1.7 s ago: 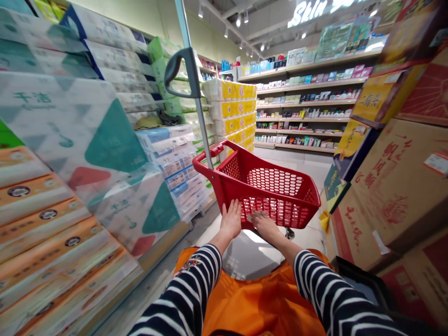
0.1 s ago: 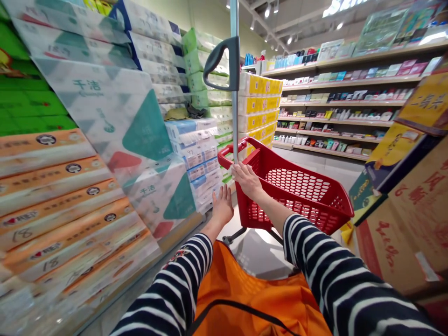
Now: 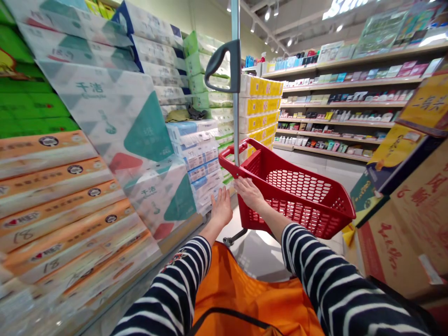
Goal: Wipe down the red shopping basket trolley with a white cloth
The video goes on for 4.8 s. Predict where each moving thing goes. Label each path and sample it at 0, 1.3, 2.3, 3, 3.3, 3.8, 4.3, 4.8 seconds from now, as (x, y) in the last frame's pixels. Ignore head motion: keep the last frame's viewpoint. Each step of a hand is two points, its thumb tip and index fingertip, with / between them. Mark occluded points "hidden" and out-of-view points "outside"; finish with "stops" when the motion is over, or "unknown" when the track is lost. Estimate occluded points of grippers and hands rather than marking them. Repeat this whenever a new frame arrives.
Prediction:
red shopping basket trolley: (286, 193) (282, 191) (289, 193) (301, 202) (304, 200) (303, 198) (301, 196) (299, 194)
white cloth: (237, 184) (282, 189) (290, 186) (264, 107) (256, 171) (251, 174) (254, 188) (255, 192)
left hand: (228, 208)/(228, 190) (245, 186)/(250, 173) (263, 201)/(267, 182) (254, 179)/(248, 159) (251, 181)/(246, 162) (245, 192)/(243, 170) (240, 209)/(239, 187) (248, 218)/(245, 196)
right hand: (240, 190)/(234, 185) (290, 201)/(283, 190) (299, 200)/(291, 187) (274, 124)/(261, 111) (264, 179)/(252, 170) (263, 187)/(252, 178) (263, 201)/(251, 194) (267, 205)/(256, 197)

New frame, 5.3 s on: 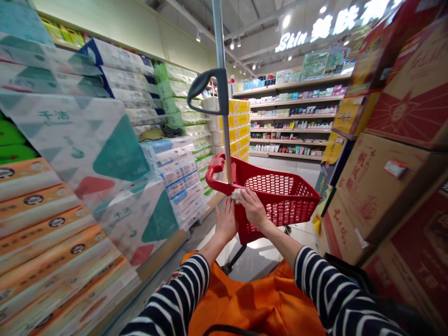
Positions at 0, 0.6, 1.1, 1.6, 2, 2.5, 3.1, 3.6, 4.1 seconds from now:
red shopping basket trolley: (265, 194) (259, 197) (261, 194) (264, 188) (257, 191) (244, 191) (238, 193) stops
white cloth: (237, 195) (258, 191) (248, 186) (249, 184) (256, 184) (266, 183) (264, 181) stops
left hand: (234, 220)/(232, 200) (225, 189)/(221, 182) (236, 191)/(229, 187) (239, 192)/(236, 182) (251, 194)/(246, 187) (243, 196)/(236, 177) (235, 198)/(232, 178) (234, 200)/(233, 179) (237, 203)/(235, 181)
right hand: (246, 205)/(237, 196) (265, 200)/(261, 191) (254, 195)/(253, 186) (252, 197)/(248, 186) (264, 192)/(256, 182) (270, 193)/(260, 186) (271, 189)/(260, 183) stops

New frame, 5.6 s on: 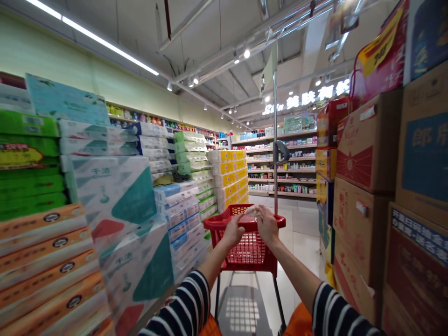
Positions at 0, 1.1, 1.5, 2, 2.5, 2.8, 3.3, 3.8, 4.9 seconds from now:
white cloth: (252, 212) (243, 218) (252, 216) (265, 216) (268, 216) (243, 217) (258, 214) (264, 214) (252, 215)
left hand: (240, 231)/(243, 214) (226, 238)/(220, 220) (227, 240)/(221, 220) (227, 240)/(222, 220) (223, 239)/(219, 222) (223, 240)/(219, 222) (226, 241)/(224, 223) (226, 237)/(219, 221) (226, 238)/(225, 221)
right hand: (261, 216)/(256, 209) (241, 225)/(237, 217) (255, 224)/(251, 213) (265, 221)/(262, 214) (270, 221)/(267, 215) (247, 225)/(241, 219) (261, 223)/(256, 216) (268, 221)/(264, 214) (257, 224)/(252, 217)

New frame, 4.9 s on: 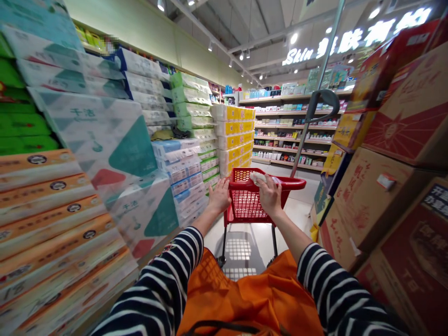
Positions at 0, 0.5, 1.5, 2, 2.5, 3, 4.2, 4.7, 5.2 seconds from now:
red shopping basket trolley: (255, 194) (263, 194) (254, 193) (253, 194) (252, 195) (246, 195) (236, 196) (235, 200) (238, 197)
white cloth: (257, 177) (282, 178) (276, 182) (275, 186) (290, 187) (276, 190) (272, 179) (256, 186) (247, 190)
left hand: (228, 196)/(228, 180) (251, 203)/(251, 186) (261, 208)/(257, 187) (270, 207)/(266, 188) (271, 208)/(266, 188) (260, 215)/(259, 194) (233, 209)/(228, 193) (222, 212)/(218, 196) (222, 215)/(218, 198)
right hand: (261, 186)/(256, 180) (287, 185)/(283, 178) (281, 190)/(275, 184) (283, 195)/(275, 188) (295, 193)/(289, 187) (279, 196)/(274, 191) (274, 185)/(271, 182) (259, 190)/(255, 187) (251, 194)/(247, 191)

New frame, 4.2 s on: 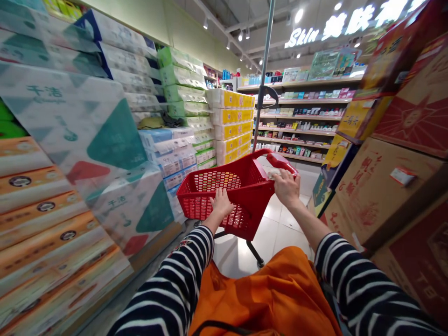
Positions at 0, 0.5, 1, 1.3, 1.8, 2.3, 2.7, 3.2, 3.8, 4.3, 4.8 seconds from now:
red shopping basket trolley: (234, 191) (234, 196) (236, 192) (242, 193) (249, 189) (252, 191) (253, 192) (254, 197) (252, 194) (251, 193) (248, 193)
white cloth: (274, 174) (256, 180) (246, 185) (259, 182) (237, 190) (239, 188) (214, 195) (272, 183) (276, 184) (295, 176) (256, 185)
left hand: (231, 206)/(226, 189) (220, 209)/(215, 191) (219, 212)/(215, 193) (226, 214)/(225, 195) (216, 215)/(216, 198) (203, 219)/(202, 199) (205, 215)/(202, 199) (212, 212)/(209, 195) (227, 211)/(226, 195) (235, 212)/(235, 196) (231, 214)/(233, 197)
right hand: (276, 180)/(272, 176) (259, 185)/(256, 181) (251, 190)/(246, 186) (264, 188)/(259, 185) (243, 194)/(237, 191) (244, 192)/(241, 188) (220, 200)/(214, 196) (273, 191)/(269, 184) (278, 192)/(272, 185) (297, 183)/(292, 175) (262, 190)/(255, 185)

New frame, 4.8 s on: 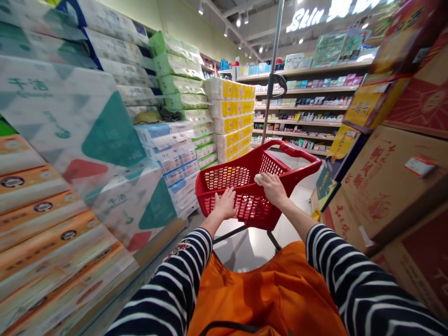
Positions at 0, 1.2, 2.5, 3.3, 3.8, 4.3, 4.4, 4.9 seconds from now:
white cloth: (259, 178) (205, 193) (237, 197) (251, 202) (267, 202) (280, 182) (273, 197) (267, 181)
left hand: (234, 209)/(235, 191) (204, 215)/(202, 209) (231, 219)/(229, 202) (247, 218)/(248, 200) (259, 213)/(260, 197) (265, 211)/(267, 194) (262, 213)/(265, 196) (252, 207)/(253, 191)
right hand: (265, 184)/(258, 178) (208, 198)/(201, 194) (239, 202)/(233, 197) (253, 210)/(247, 205) (272, 206)/(265, 200) (289, 190)/(282, 182) (280, 202)/(273, 196) (274, 189)/(266, 180)

